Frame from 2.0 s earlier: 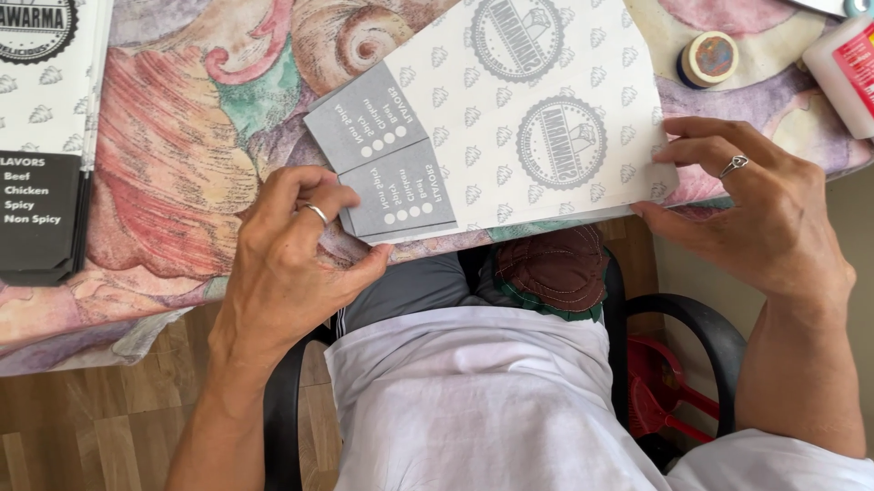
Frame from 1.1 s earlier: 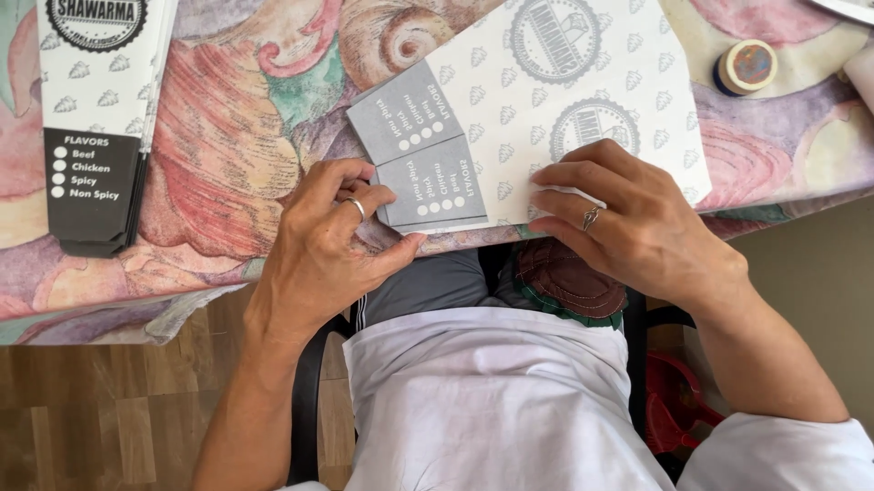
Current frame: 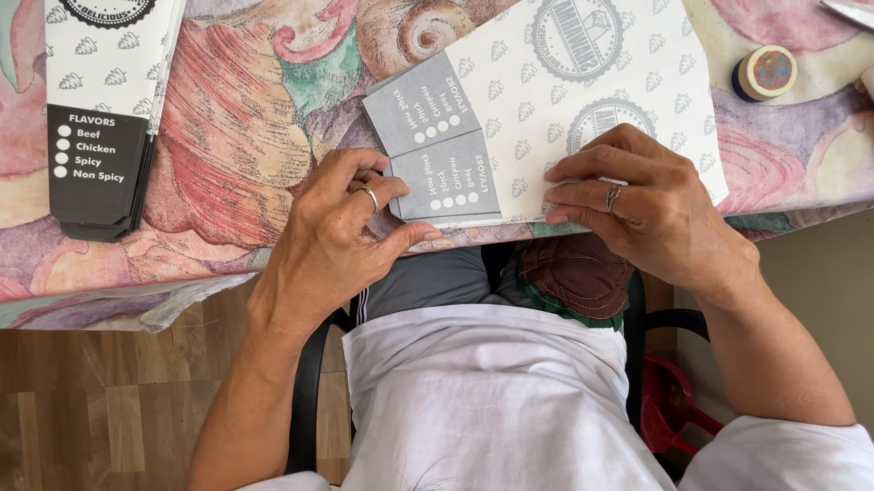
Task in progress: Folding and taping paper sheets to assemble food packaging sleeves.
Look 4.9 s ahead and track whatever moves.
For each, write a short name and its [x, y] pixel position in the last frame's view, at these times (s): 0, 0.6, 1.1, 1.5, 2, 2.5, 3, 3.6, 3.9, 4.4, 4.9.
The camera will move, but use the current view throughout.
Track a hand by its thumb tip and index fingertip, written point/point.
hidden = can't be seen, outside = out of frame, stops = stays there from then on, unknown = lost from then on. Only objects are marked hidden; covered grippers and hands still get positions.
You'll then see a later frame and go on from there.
printed shawarma paper sleeve sheet: [563, 109] [560, 107] [559, 107] [558, 105] [554, 106] [556, 105] [557, 100] [559, 88] [557, 82] [568, 96] [563, 107]
left hand: [433, 228]/[401, 192] [432, 231]/[402, 187] [431, 229]/[401, 186] [442, 214]/[397, 198] [434, 192]/[426, 220] [426, 212]/[413, 214] [424, 197]/[409, 207] [427, 185]/[406, 200] [416, 184]/[390, 172] [446, 237]/[475, 202] [503, 278]/[519, 204]
right hand: [551, 207]/[551, 196] [551, 208]/[550, 198] [551, 207]/[550, 196] [551, 202]/[547, 192] [515, 223]/[532, 204] [531, 199]/[524, 202] [534, 192]/[528, 199] [523, 188]/[528, 185] [525, 186]/[528, 184] [566, 193]/[576, 186] [586, 191]/[593, 185]

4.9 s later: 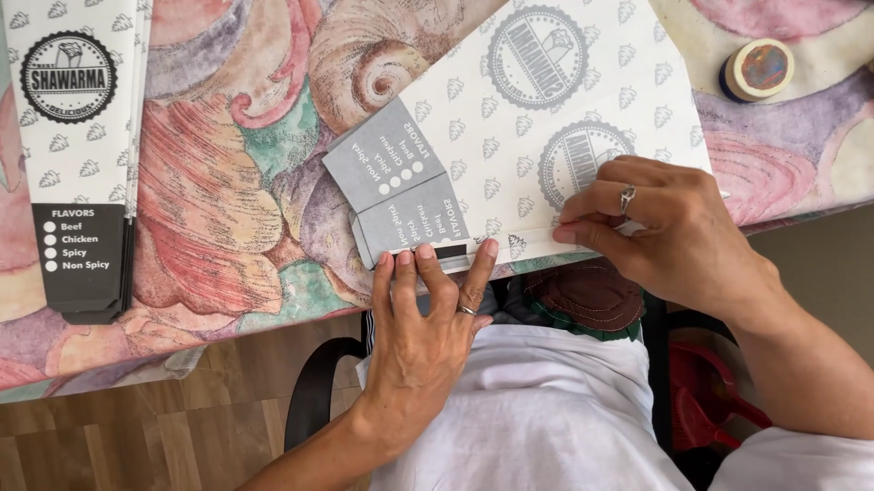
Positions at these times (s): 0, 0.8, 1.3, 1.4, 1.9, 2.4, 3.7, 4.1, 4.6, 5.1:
printed shawarma paper sleeve sheet: [526, 139] [531, 147] [531, 145] [534, 145] [536, 143] [526, 143] [520, 147] [510, 144] [501, 141] [503, 142]
small blue jar with cream lid: [757, 71] [757, 71] [757, 71] [757, 71] [757, 71] [757, 71] [627, 230] [598, 233] [513, 246] [460, 247]
left hand: [493, 311]/[489, 247] [431, 268]/[571, 237] [420, 264]/[581, 230] [425, 266]/[582, 228] [421, 265]/[587, 235] [419, 262]/[585, 229] [450, 262]/[578, 228] [486, 268]/[573, 225] [441, 260]/[459, 251] [500, 285]/[453, 252]
right hand: [558, 228]/[565, 222] [622, 218]/[623, 216] [611, 224]/[673, 202] [652, 219]/[674, 202] [654, 209]/[675, 196] [710, 193]/[719, 176] [623, 259]/[633, 237] [589, 272]/[598, 239] [512, 290]/[509, 249] [499, 288]/[504, 250]

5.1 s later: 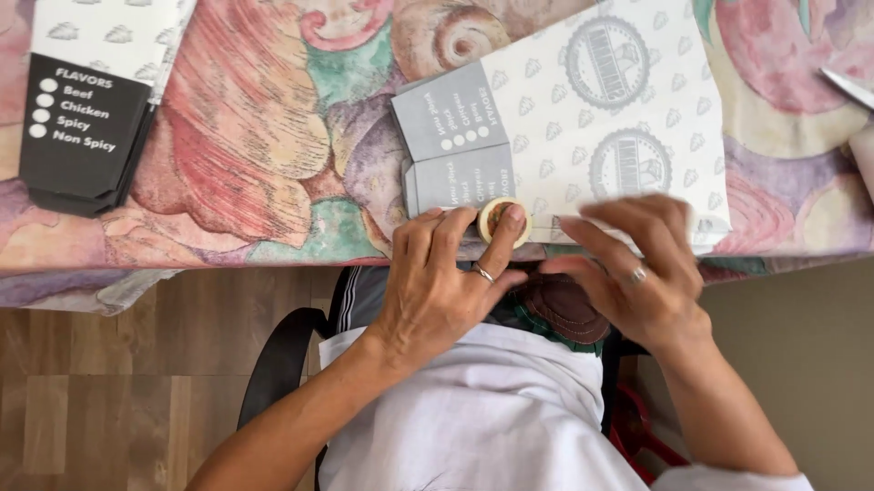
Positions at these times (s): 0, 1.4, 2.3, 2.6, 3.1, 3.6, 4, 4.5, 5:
printed shawarma paper sleeve sheet: [580, 128] [577, 132] [581, 132] [583, 135] [587, 137] [597, 126] [591, 111] [594, 101] [587, 105]
small blue jar with cream lid: [503, 222] hidden [350, 188] stops
left hand: [528, 267]/[518, 216] [545, 235]/[542, 202] [487, 256]/[501, 236] [449, 224]/[457, 262] [511, 237]/[462, 259] [538, 261]/[517, 249] [515, 253]/[505, 241] [540, 233]/[500, 189] [542, 231]/[501, 188]
right hand: [548, 261]/[567, 223] [580, 228]/[577, 233] [607, 202]/[575, 223] [616, 207]/[578, 227] [568, 217]/[583, 226] [566, 218]/[583, 230] [564, 176]/[576, 201] [535, 201]/[570, 203] [552, 5]/[554, 2]

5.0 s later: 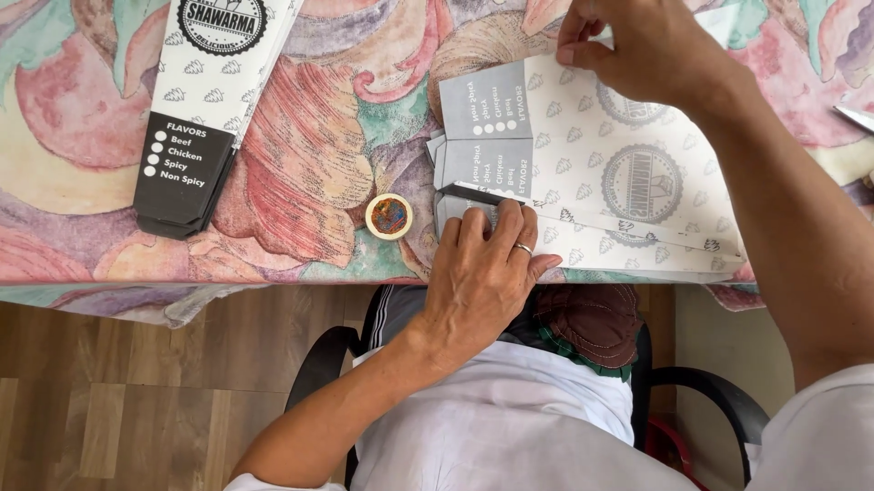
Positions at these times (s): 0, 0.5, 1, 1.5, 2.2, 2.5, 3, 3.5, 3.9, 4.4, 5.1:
printed shawarma paper sleeve sheet: [601, 142] [603, 176] [609, 178] [610, 179] [613, 180] [615, 182] [615, 185] [609, 185] [600, 186] [616, 186] [613, 186]
small blue jar with cream lid: [389, 215] [389, 215] [389, 215] [389, 215] [389, 215] [389, 215] [389, 215] [389, 215] [389, 215] [389, 215] [554, 188]
left hand: [560, 254]/[522, 215] [564, 251]/[516, 232] [509, 191]/[491, 227] [507, 180]/[477, 229] [489, 178]/[491, 213] [506, 197]/[536, 201] [554, 197]/[528, 218] [525, 203]/[563, 202] [550, 236]/[564, 205] [540, 251]/[566, 235] [534, 244]/[575, 233]
right hand: [569, 56]/[570, 53] [576, 210]/[577, 209] [573, 213]/[564, 216] [624, 226]/[620, 227] [688, 245]/[683, 238] [677, 238]/[690, 244] [677, 238]/[694, 253] [697, 260]/[698, 257] [706, 268]/[674, 253] [418, 262]/[411, 222] [482, 179]/[461, 151]

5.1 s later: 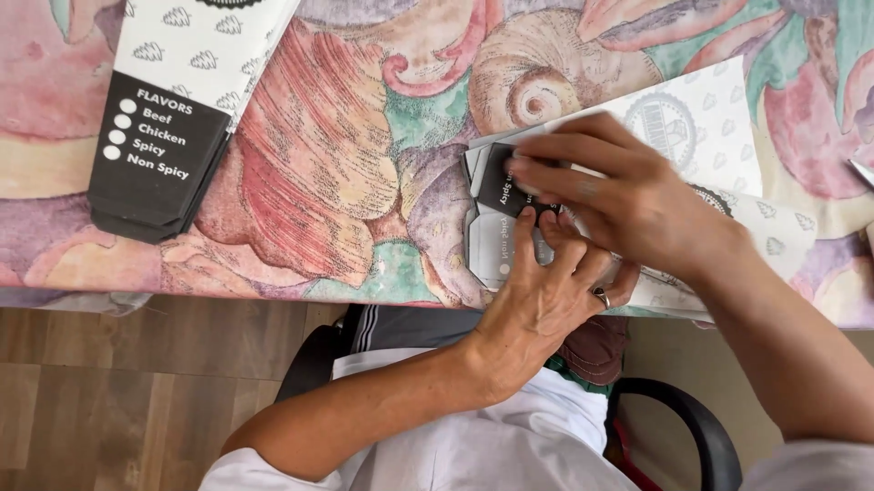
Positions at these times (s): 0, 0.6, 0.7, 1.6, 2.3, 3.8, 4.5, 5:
printed shawarma paper sleeve sheet: [658, 218] [650, 220] [650, 223] [721, 246] [735, 252] [667, 207] [646, 205] [653, 209]
small blue jar with cream lid: [598, 213] [750, 203] [760, 204] [869, 221] [869, 221] [769, 187] [748, 187] [733, 188]
left hand: [561, 267]/[610, 262] [543, 261]/[648, 253] [560, 267]/[646, 250] [626, 330]/[671, 257] [605, 257]/[606, 258] [598, 284]/[683, 267] [603, 290]/[683, 264] [602, 280]/[681, 268]
right hand: [532, 201]/[516, 168] [752, 221]/[750, 199] [668, 207]/[652, 180] [743, 314]/[748, 308] [746, 316]/[759, 317] [759, 222]/[761, 191] [624, 193]/[612, 172] [738, 220]/[737, 191]

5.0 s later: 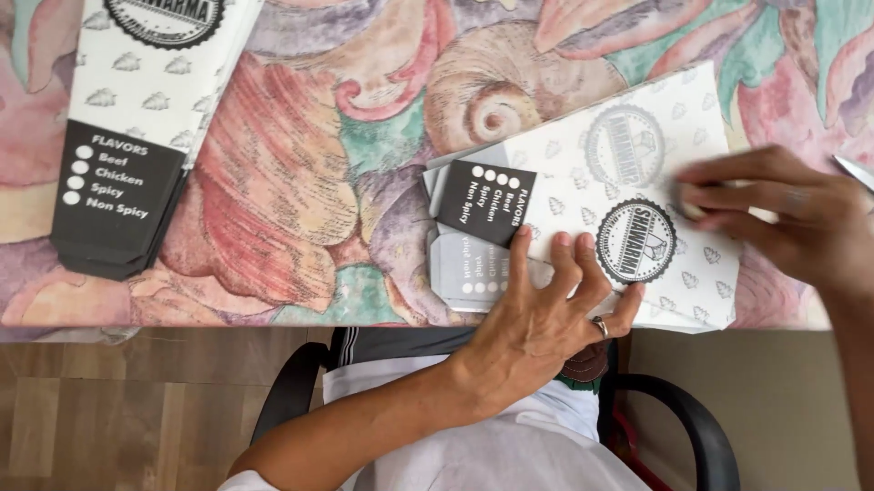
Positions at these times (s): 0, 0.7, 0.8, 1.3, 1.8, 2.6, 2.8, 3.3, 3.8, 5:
printed shawarma paper sleeve sheet: [595, 229] [615, 247] [614, 247] [613, 259] [482, 226] [186, 152] stops
small blue jar with cream lid: [687, 199] [775, 220] [792, 224] [783, 211] [816, 224] [842, 242] stops
left hand: [566, 293]/[639, 282] [573, 302]/[643, 287] [603, 333]/[648, 288] [586, 259]/[625, 280] unknown
right hand: [700, 229]/[696, 199] [678, 221]/[681, 194] [763, 224]/[779, 203] [772, 214]/[778, 190] [796, 226]/[801, 207] [623, 325]/[633, 314] [632, 325]/[632, 314] [648, 320]/[632, 314] stops

